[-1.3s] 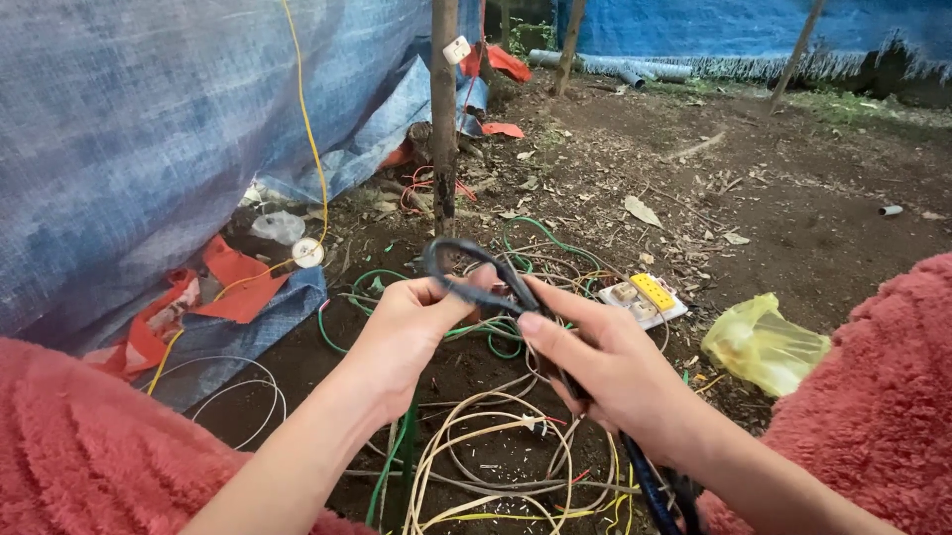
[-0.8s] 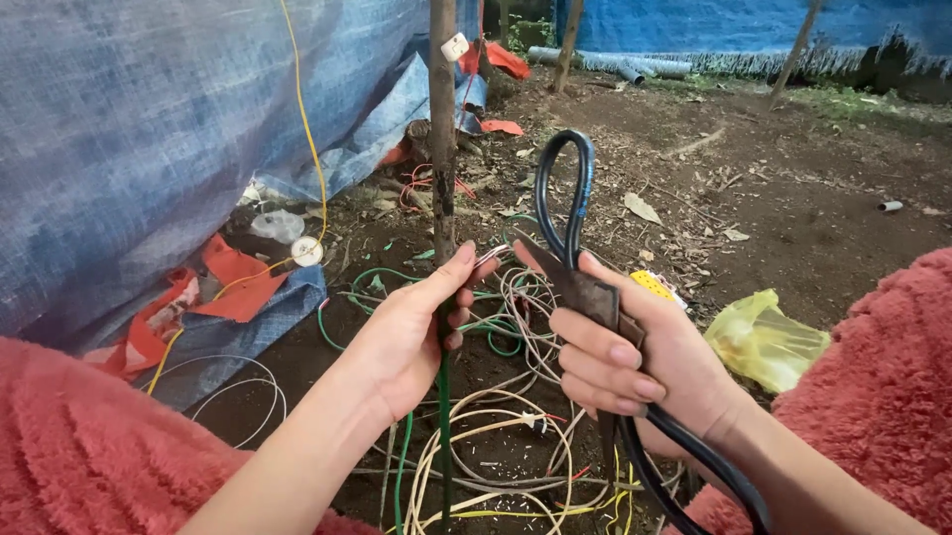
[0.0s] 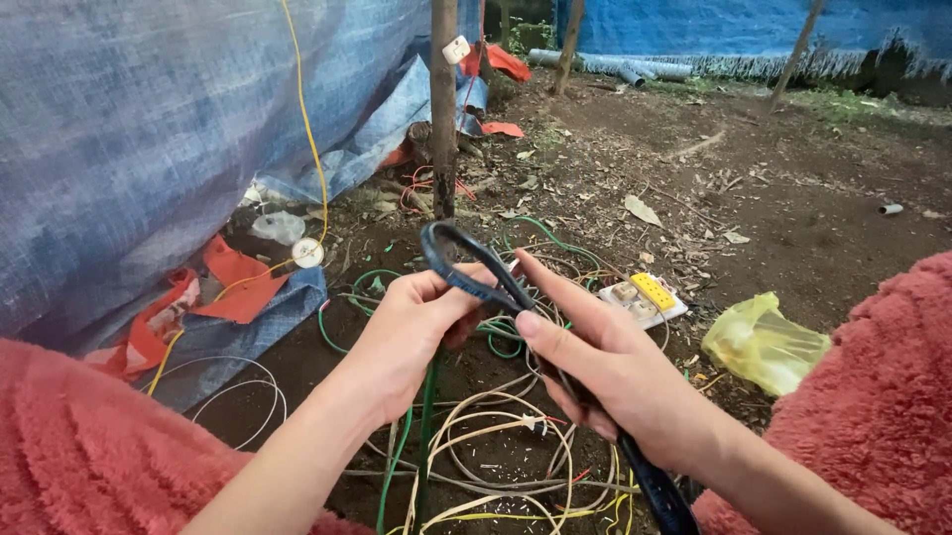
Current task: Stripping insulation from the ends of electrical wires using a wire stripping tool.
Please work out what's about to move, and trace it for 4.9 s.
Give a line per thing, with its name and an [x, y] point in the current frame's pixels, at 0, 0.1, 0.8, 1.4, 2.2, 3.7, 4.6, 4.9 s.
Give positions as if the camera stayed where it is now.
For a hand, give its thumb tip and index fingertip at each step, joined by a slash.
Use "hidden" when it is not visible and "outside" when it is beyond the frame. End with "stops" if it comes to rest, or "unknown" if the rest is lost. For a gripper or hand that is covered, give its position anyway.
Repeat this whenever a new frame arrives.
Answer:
green electrical cable: [430, 394] [429, 395] [441, 393] [446, 394] [449, 400] [435, 400] stops
left hand: [483, 277]/[488, 308] [481, 284]/[501, 282] [483, 276]/[515, 286] [487, 268]/[501, 303] [493, 263]/[505, 313] [492, 269]/[499, 310] [496, 270]/[524, 302] [496, 273]/[502, 320]
right hand: [528, 325]/[513, 252] [528, 326]/[517, 251] [537, 320]/[527, 249] [525, 335]/[526, 267] [525, 327]/[527, 263] [520, 324]/[519, 256] [524, 325]/[512, 264] [524, 327]/[512, 267]

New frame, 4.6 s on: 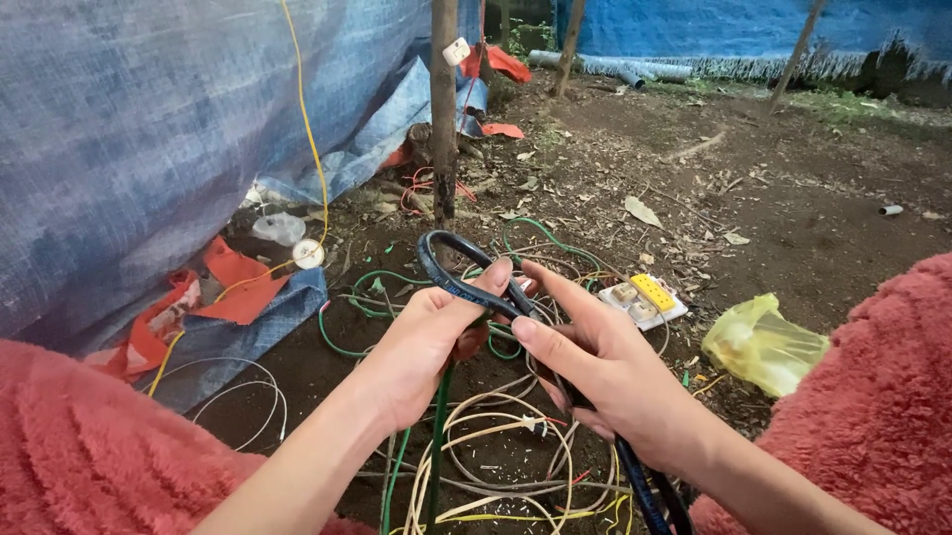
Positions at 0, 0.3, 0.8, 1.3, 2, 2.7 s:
left hand: [497, 272]/[525, 304] [497, 274]/[503, 321] [496, 276]/[500, 315] [496, 274]/[497, 317] [498, 277]/[495, 321] [499, 287]/[505, 309]
right hand: [525, 326]/[512, 266] [525, 329]/[513, 268] [525, 333]/[515, 266] [524, 330]/[514, 265] [527, 328]/[504, 277] [526, 333]/[499, 286]

